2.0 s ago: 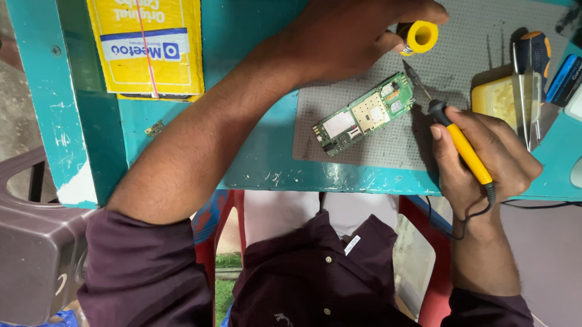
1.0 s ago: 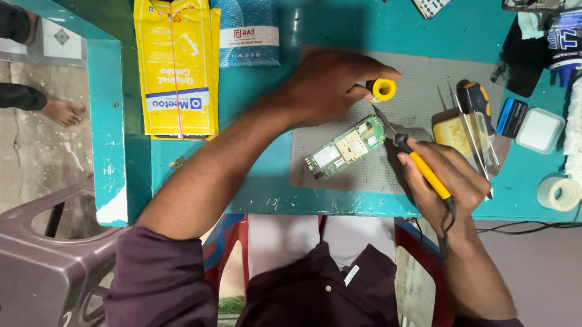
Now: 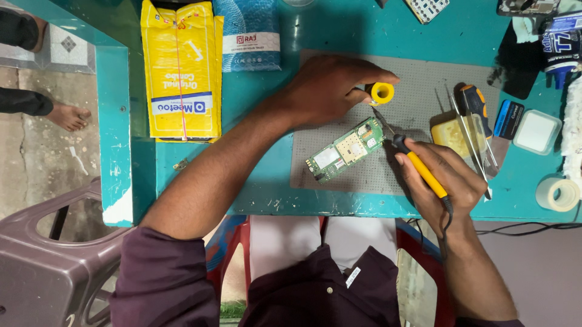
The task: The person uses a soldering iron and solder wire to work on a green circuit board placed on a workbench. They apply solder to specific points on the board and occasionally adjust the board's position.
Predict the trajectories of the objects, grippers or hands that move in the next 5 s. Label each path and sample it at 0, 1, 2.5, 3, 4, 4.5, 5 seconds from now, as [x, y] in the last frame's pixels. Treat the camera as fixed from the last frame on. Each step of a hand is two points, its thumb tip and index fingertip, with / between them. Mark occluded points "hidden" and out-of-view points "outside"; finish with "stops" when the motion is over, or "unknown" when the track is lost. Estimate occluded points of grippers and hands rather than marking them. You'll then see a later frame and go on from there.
yellow-handled soldering iron: [411, 155] [424, 155] [417, 154] [430, 179] [423, 183] stops
right hand: [400, 157]/[411, 140] [413, 154]/[421, 139] [403, 156]/[415, 141] [418, 172]/[426, 164] [407, 176]/[420, 170] stops

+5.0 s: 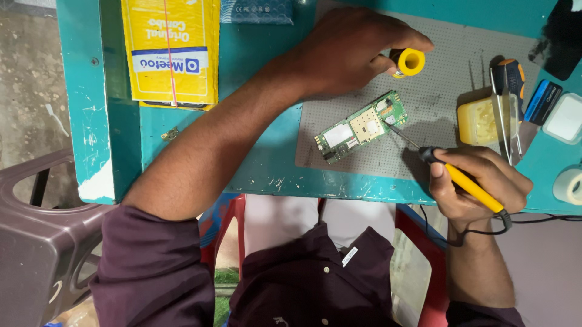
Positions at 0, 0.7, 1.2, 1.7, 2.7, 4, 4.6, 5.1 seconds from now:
yellow-handled soldering iron: [447, 166] [447, 168] [447, 169] [443, 171] [438, 176] stops
right hand: [433, 157]/[445, 150] [433, 158]/[444, 151] [431, 159]/[443, 152] [429, 161]/[441, 156] [425, 164]/[439, 161] stops

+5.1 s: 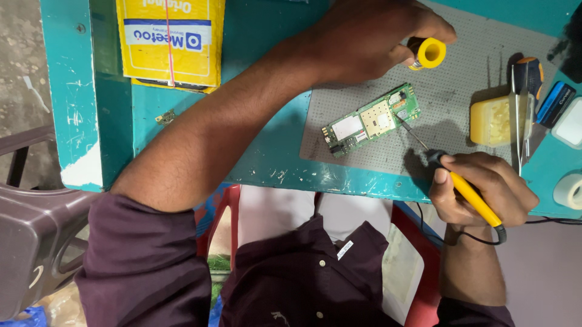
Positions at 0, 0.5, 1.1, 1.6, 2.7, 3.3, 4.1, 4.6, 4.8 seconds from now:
yellow-handled soldering iron: [451, 174] [449, 174] [448, 174] [449, 174] [450, 173] [448, 175] [421, 186] stops
right hand: [438, 163]/[453, 160] [436, 162]/[451, 159] [434, 162]/[451, 159] [436, 163]/[452, 161] [435, 164]/[453, 160] [434, 164]/[451, 165] [414, 178]/[428, 178] [411, 177]/[424, 179] [410, 178]/[422, 177]

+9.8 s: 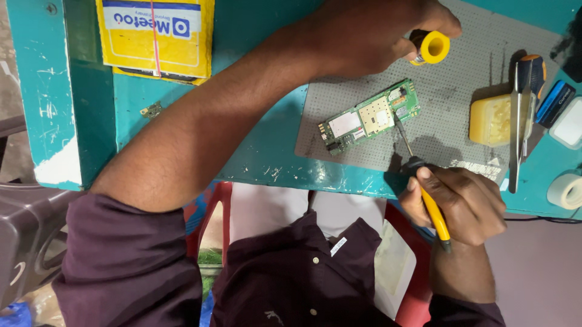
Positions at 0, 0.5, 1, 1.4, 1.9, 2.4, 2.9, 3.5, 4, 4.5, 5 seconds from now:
yellow-handled soldering iron: [421, 182] [437, 193] [442, 204] [434, 201] [433, 201] [436, 201] [437, 201] [437, 203] [436, 202] [439, 199] [450, 200]
yellow solder wire spool: [431, 47] [435, 56] [438, 57] [433, 59] [431, 65] [428, 69] [425, 69] stops
left hand: [417, 47]/[454, 28] [416, 51]/[455, 36] [415, 49]/[453, 37] [402, 51]/[449, 40] [403, 55]/[443, 50] [402, 56]/[434, 55] [416, 54]/[431, 49] [414, 57]/[423, 53] [417, 54]/[424, 51] stops
right hand: [414, 172]/[427, 174] [429, 188]/[442, 182] [436, 199]/[440, 191] [426, 201]/[431, 189] [424, 197]/[436, 191] [427, 196]/[442, 189] [428, 197]/[440, 188] [428, 202]/[440, 194] [428, 198]/[440, 191] [430, 198]/[443, 192] [442, 194]/[460, 188]

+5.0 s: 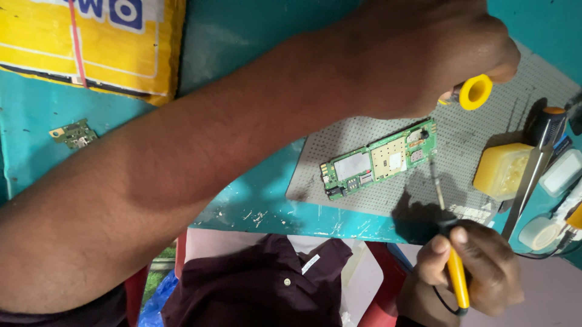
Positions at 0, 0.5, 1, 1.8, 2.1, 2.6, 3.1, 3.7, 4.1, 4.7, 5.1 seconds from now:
yellow-handled soldering iron: [450, 238] [470, 210] [468, 191] [466, 192] [467, 192] [468, 192] [468, 193] [470, 193] [469, 194] [467, 196] [464, 195]
left hand: [468, 65]/[483, 69] [455, 72]/[498, 67] [453, 70]/[490, 68] [466, 71]/[487, 70] [464, 69]/[492, 69] [467, 67]/[487, 69] [472, 68]/[495, 69] [480, 64]/[499, 67] [478, 65]/[498, 69] [481, 65]/[499, 66] [483, 67]/[501, 64]
right hand: [442, 231]/[463, 226] [465, 213]/[482, 206] [461, 199]/[479, 191] [459, 202]/[475, 191] [460, 200]/[477, 189] [458, 204]/[476, 194] [460, 198]/[478, 190] [463, 205]/[481, 195] [461, 203]/[480, 190] [460, 203]/[479, 193] [454, 203]/[476, 192]

